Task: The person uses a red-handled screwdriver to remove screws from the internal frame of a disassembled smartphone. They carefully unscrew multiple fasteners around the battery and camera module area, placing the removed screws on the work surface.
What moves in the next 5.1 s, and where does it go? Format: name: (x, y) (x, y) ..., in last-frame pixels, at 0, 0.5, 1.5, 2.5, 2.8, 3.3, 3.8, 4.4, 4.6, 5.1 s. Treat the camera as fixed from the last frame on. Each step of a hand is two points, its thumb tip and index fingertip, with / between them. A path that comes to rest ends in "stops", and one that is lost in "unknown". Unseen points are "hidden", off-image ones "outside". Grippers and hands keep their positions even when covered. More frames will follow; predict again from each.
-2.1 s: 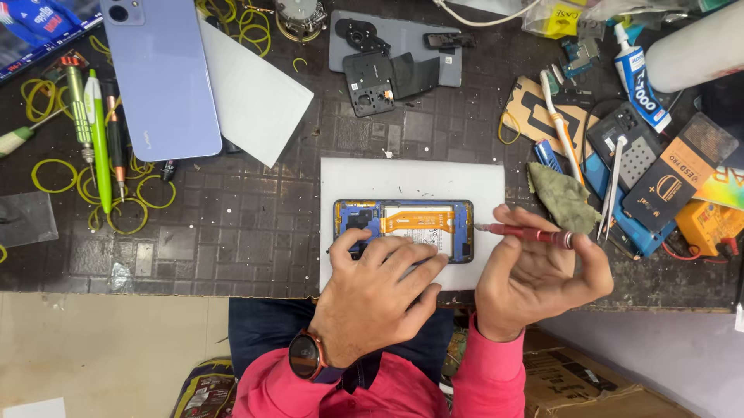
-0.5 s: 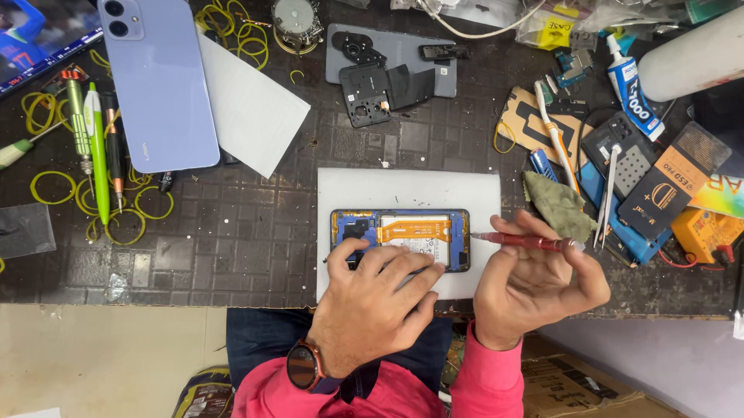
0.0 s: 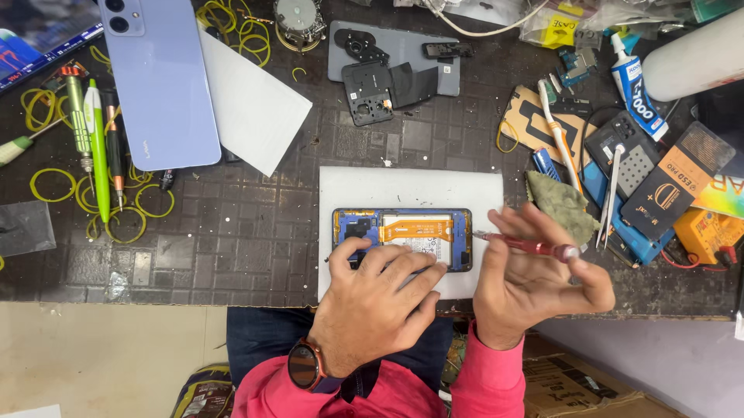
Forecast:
right hand: (506, 234)/(567, 253) (499, 233)/(570, 241) (510, 239)/(575, 223) (492, 238)/(562, 238) (494, 240)/(564, 244) stops

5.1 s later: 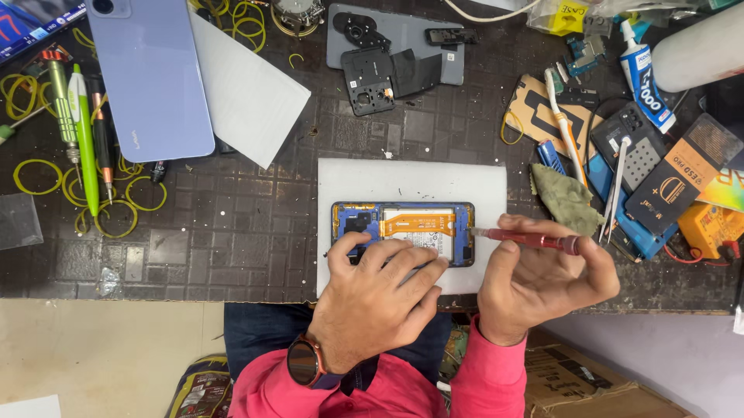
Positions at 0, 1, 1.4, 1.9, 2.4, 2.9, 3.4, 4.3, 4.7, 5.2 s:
red-handled precision screwdriver: (524, 238) (517, 248) (529, 254) (509, 264) (531, 240) (519, 236) (512, 227) (498, 217) (503, 216) (508, 214)
left hand: (436, 290)/(443, 262) (436, 293)/(445, 267) (436, 294)/(445, 267) (444, 274)/(435, 259) (357, 250)/(352, 246) (293, 231)/(286, 228) (301, 237)/(291, 232) (422, 276)/(419, 265) stops
right hand: (506, 232)/(575, 242) (503, 244)/(569, 255) (519, 250)/(585, 258) (509, 266)/(574, 256) (529, 239)/(588, 255) (515, 235)/(570, 249) (499, 223)/(562, 233) (487, 220)/(534, 206) (495, 219)/(547, 216) (495, 220)/(553, 216)

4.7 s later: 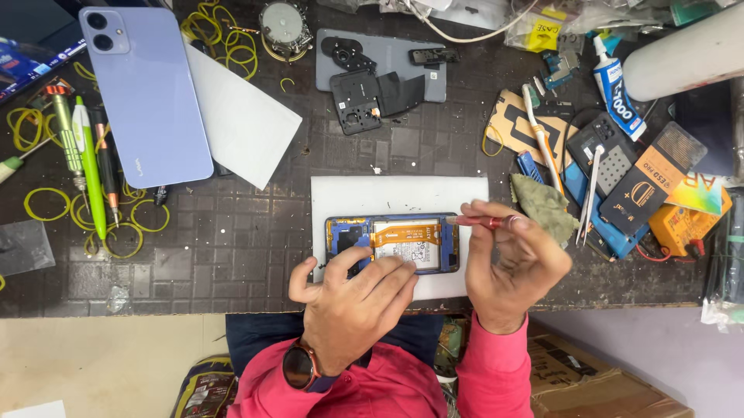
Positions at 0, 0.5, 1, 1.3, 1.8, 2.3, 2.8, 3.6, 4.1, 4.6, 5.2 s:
red-handled precision screwdriver: (482, 222) (487, 219) (488, 222) (483, 222) (486, 221) (489, 219) (490, 222) (486, 219) (488, 215) (487, 251) (519, 267)
right hand: (476, 224)/(521, 222) (476, 224)/(527, 221) (479, 224)/(531, 220) (474, 228)/(526, 224) (476, 221)/(532, 217) (479, 223)/(536, 216) (474, 224)/(533, 220) (482, 223)/(530, 218) (470, 222)/(528, 211) (464, 251)/(533, 241) (501, 262)/(571, 270)

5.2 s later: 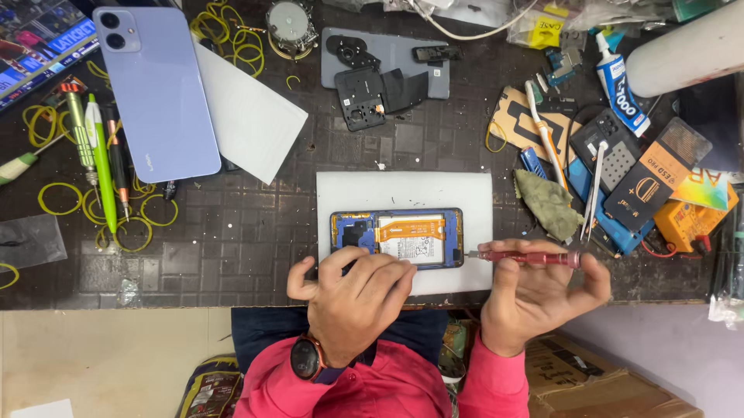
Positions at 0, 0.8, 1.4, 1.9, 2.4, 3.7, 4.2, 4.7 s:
red-handled precision screwdriver: (522, 257) (510, 273) (493, 273) (494, 274) (495, 276) (498, 276) (500, 273) (497, 262)
left hand: (409, 269)/(401, 270) (405, 270)/(401, 270) (284, 232)/(281, 219) (311, 242)/(300, 235) (406, 271)/(407, 263) stops
right hand: (503, 253)/(574, 259) (492, 265)/(554, 274) (480, 269)/(533, 279) (486, 271)/(539, 286) (485, 271)/(538, 286) (497, 274)/(550, 291) (493, 272)/(548, 288) (495, 262)/(547, 269)

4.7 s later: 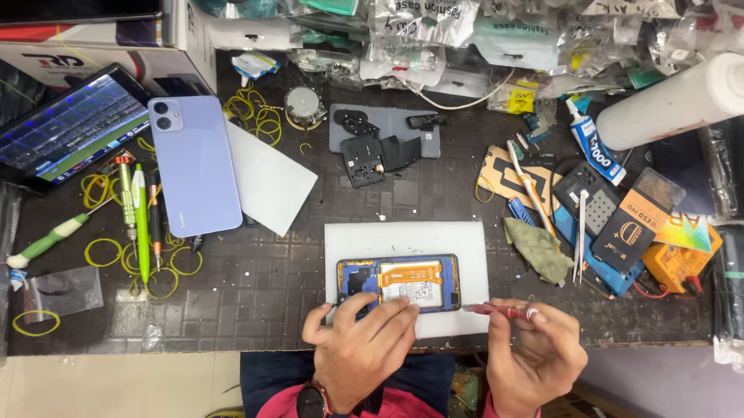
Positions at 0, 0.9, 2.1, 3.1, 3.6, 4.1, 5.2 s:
red-handled precision screwdriver: (498, 310) (493, 322) (487, 322) (456, 342) (495, 352) (521, 358) (508, 329)
left hand: (410, 320)/(411, 308) (413, 321)/(411, 309) (404, 334)/(403, 325) (390, 346)/(391, 339) (416, 348)/(415, 338) (433, 348)/(433, 339) (417, 327)/(415, 322)
right hand: (496, 311)/(543, 316) (487, 322)/(535, 330) (477, 322)/(511, 327) (447, 341)/(470, 340) (503, 348)/(500, 335) (558, 358)/(527, 345) (488, 325)/(542, 329)

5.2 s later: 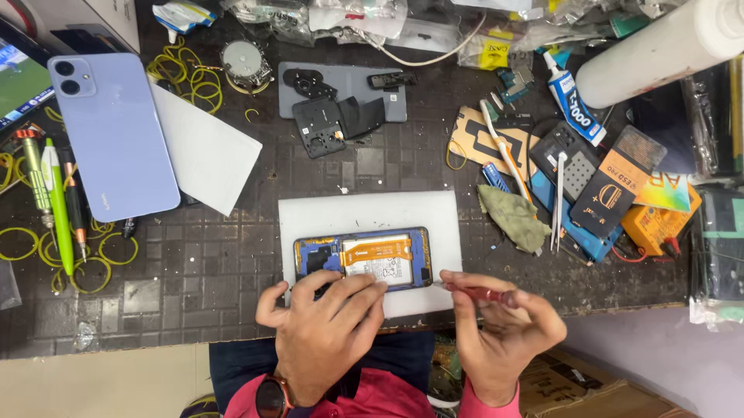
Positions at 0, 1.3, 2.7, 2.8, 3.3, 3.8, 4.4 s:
red-handled precision screwdriver: (478, 293) (485, 279) (468, 271) (468, 270) (472, 263) (487, 262) (481, 261)
left hand: (379, 297)/(376, 291) (399, 300)/(399, 287) (395, 301)/(396, 287) (395, 302)/(396, 286) (396, 300)/(396, 289) stops
right hand: (457, 289)/(515, 290) (472, 271)/(531, 282) (457, 273)/(509, 274) (452, 271)/(508, 270) (454, 266)/(513, 259) (470, 260)/(532, 268) (465, 256)/(520, 267)

